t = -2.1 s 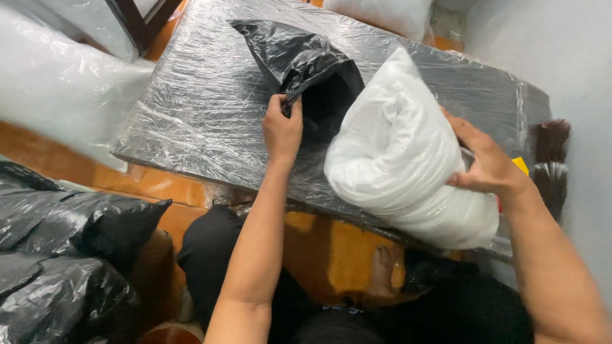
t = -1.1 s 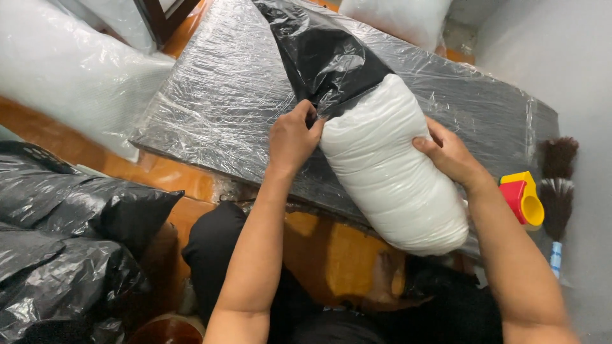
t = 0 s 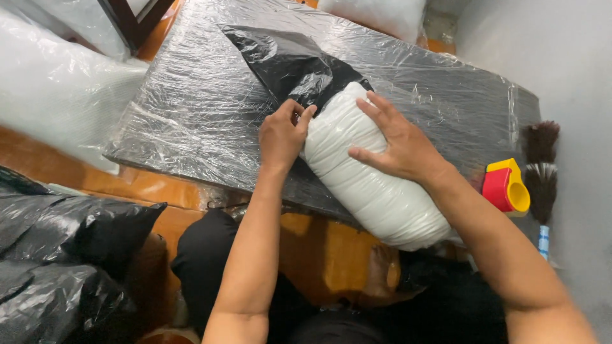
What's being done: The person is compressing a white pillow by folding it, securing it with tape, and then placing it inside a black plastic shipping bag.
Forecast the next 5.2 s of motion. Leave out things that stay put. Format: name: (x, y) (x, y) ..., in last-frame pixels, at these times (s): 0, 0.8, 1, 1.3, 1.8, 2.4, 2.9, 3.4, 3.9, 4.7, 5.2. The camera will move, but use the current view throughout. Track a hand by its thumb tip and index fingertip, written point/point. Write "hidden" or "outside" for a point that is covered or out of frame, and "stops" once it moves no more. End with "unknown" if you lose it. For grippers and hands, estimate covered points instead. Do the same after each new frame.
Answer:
white plastic-wrapped pillow: (375, 170) (368, 175) (367, 175) (364, 176) (363, 172) (364, 179) (370, 177) (420, 171) (432, 163) (447, 174) (454, 175)
black plastic shipping bag: (295, 65) (291, 65) (288, 64) (287, 68) (293, 73) (297, 71) (288, 77) (268, 80) (271, 132) (327, 154) (304, 247)
left hand: (313, 111)/(303, 119) (306, 110)/(293, 116) (309, 114)/(295, 119) (302, 106)/(289, 115) (295, 104)/(286, 117) (300, 108)/(291, 117) (288, 113)/(288, 121) (238, 106)/(230, 80) (311, 165)/(303, 175) (406, 197)/(375, 205) (348, 294)/(345, 270)
right hand: (352, 156)/(357, 102) (338, 155)/(336, 121) (333, 154)/(330, 125) (330, 162)/(325, 127) (398, 193)/(424, 133) (405, 256)/(464, 192) (419, 246)/(455, 196) (474, 237)/(509, 182) (496, 199)/(521, 165) (489, 206)/(529, 171) (410, 230)/(444, 189)

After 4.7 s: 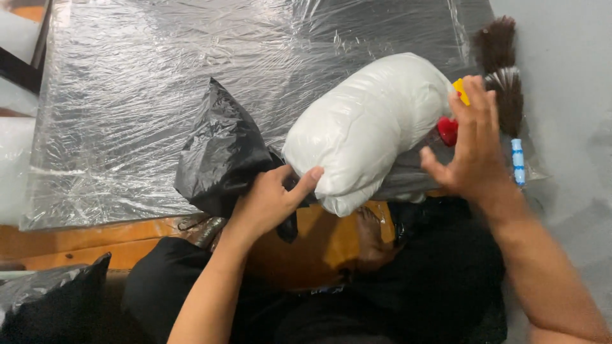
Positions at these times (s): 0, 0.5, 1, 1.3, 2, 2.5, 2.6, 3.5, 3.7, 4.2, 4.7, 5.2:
white plastic-wrapped pillow: (368, 126) (371, 127) (368, 128) (381, 123) (379, 131) (373, 132) (371, 133) (366, 130) (366, 132) (369, 127) (371, 121) (373, 124)
black plastic shipping bag: (226, 155) (270, 241) stops
red and yellow tape dispenser: (453, 115) (453, 115) (453, 115) (453, 115) (473, 112) (549, 96) (570, 95) (390, 157) (384, 165) (382, 180) (407, 245) (386, 241)
left hand: (318, 175)/(300, 189) (327, 272)/(319, 249) (365, 282)/(349, 281) (299, 173)/(271, 151) (346, 186)/(350, 161) (353, 183)/(363, 177) (365, 191)/(361, 170) (346, 185)/(356, 160) (359, 191)/(354, 161) (367, 188)/(346, 157) (359, 173)/(323, 129) (349, 173)/(312, 123)
right hand: (424, 146)/(450, 95) (343, 204)/(347, 156) (337, 200)/(343, 176) (338, 174)/(335, 158) (446, 138)/(458, 125) (583, 101)/(575, 93) outside/(610, 83) (417, 149)/(404, 136) (396, 163)/(394, 155) (392, 188)/(399, 187) (424, 273)/(420, 249) (396, 258)/(396, 248)

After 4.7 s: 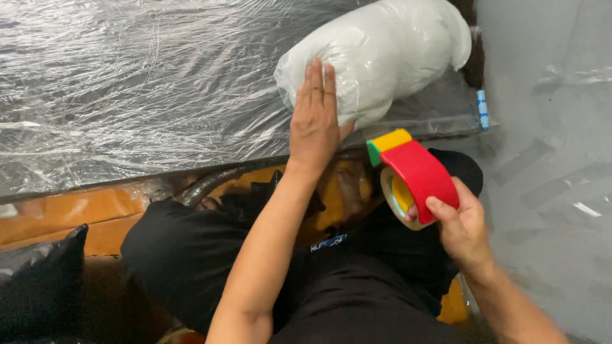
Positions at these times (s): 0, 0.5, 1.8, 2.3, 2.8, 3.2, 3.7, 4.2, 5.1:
white plastic-wrapped pillow: (373, 59) (380, 62) (373, 64) (380, 65) (386, 65) (391, 61) (370, 64) (416, 79) (332, 98)
black plastic shipping bag: (260, 199) (260, 199) (260, 199) (260, 199) (260, 199) (260, 199) (260, 199) (257, 205) (323, 203)
red and yellow tape dispenser: (414, 180) (386, 182) (441, 173) (463, 69) (455, 75) stops
left hand: (355, 119)/(325, 66) (348, 116)/(315, 58) (350, 130)/(309, 56) (338, 141)/(309, 84) (330, 127)/(283, 92) (325, 128)/(326, 142) (319, 123)/(311, 102) (323, 197)/(289, 204) (298, 202)/(298, 202)
right hand: (431, 203)/(424, 183) (397, 197)/(393, 189) (460, 176)/(458, 165) (444, 89)/(462, 78) (481, 51)/(504, 27) (335, 46)/(325, 7) (342, 107)/(345, 5) (415, 37)/(429, 38) (409, 52)/outside

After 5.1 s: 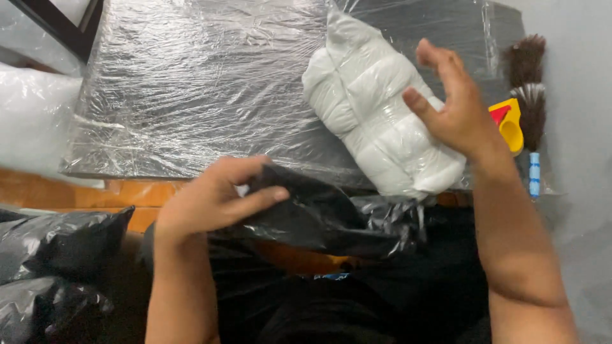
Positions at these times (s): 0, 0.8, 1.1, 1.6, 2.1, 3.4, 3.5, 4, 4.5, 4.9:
white plastic-wrapped pillow: (381, 115) (381, 115) (381, 115) (381, 115) (381, 115) (401, 163) (388, 189) (365, 174) (340, 171) (334, 169)
black plastic shipping bag: (320, 215) (305, 56) (238, 29) (173, 23) (196, 24) (237, 43) (252, 46) (241, 44) (246, 36) (259, 25)
left hand: (281, 198)/(281, 197) (144, 53)/(155, 46) (245, 83)/(214, 44) (167, 77)/(132, 61) (177, 47)/(166, 36) (238, 52)/(227, 55) (245, 53)/(234, 56) (264, 95)/(253, 77) (263, 94)/(245, 82) (262, 87)/(251, 85)
right hand: (404, 93)/(420, 47) (405, 42)/(408, 26) (255, 95)/(260, 59) outside unknown

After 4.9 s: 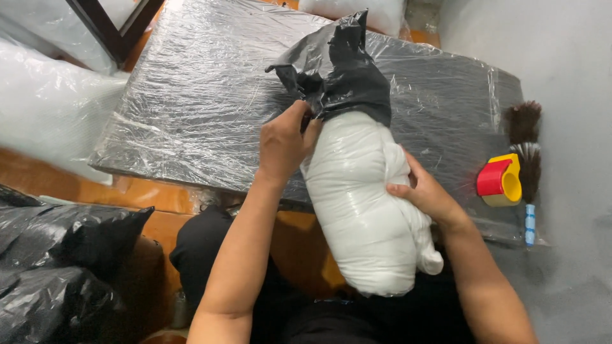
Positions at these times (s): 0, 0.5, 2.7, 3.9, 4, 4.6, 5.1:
white plastic-wrapped pillow: (368, 201) (369, 193) (380, 104) (369, 115) (373, 123) (406, 155) (390, 148)
black plastic shipping bag: (339, 72) (349, 76) (489, 84) (503, 162) (512, 179) (537, 260) (536, 191)
left hand: (318, 120)/(309, 117) (323, 125)/(313, 115) (399, 187)/(387, 80) (415, 222)/(403, 107) (421, 235)/(410, 121) (429, 293)/(438, 186) (423, 252)/(427, 143)
right hand: (386, 187)/(394, 147) (397, 180)/(402, 152) unknown

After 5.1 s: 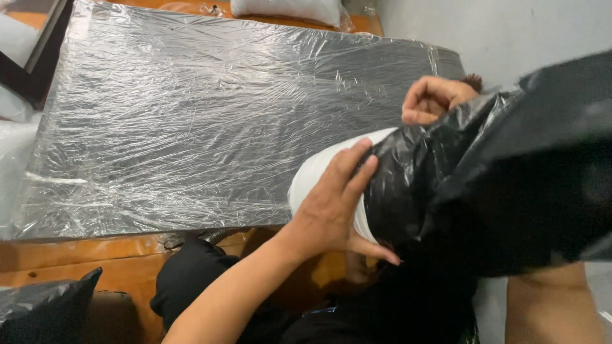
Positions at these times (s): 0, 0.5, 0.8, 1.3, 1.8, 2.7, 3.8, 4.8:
white plastic-wrapped pillow: (335, 182) (345, 191) (352, 184) (364, 166) (377, 170) (344, 163) (347, 151) (342, 156)
black plastic shipping bag: (492, 182) (417, 85) (405, 83) (407, 74) (409, 69) (345, 60) (334, 55) (329, 56)
left hand: (397, 263)/(377, 160) (361, 165)/(320, 89) (358, 157)/(320, 88) (353, 131)/(314, 80) (374, 134)/(333, 89) (330, 105)/(296, 106) (323, 107)/(320, 97) (352, 126)/(349, 107)
right hand: (412, 117)/(409, 106) (476, 163)/(447, 117) (419, 162)/(424, 107) (426, 137)/(449, 115) (397, 143)/(450, 93) (352, 103)/(380, 105) (358, 105)/(365, 96) (367, 121)/(359, 103)

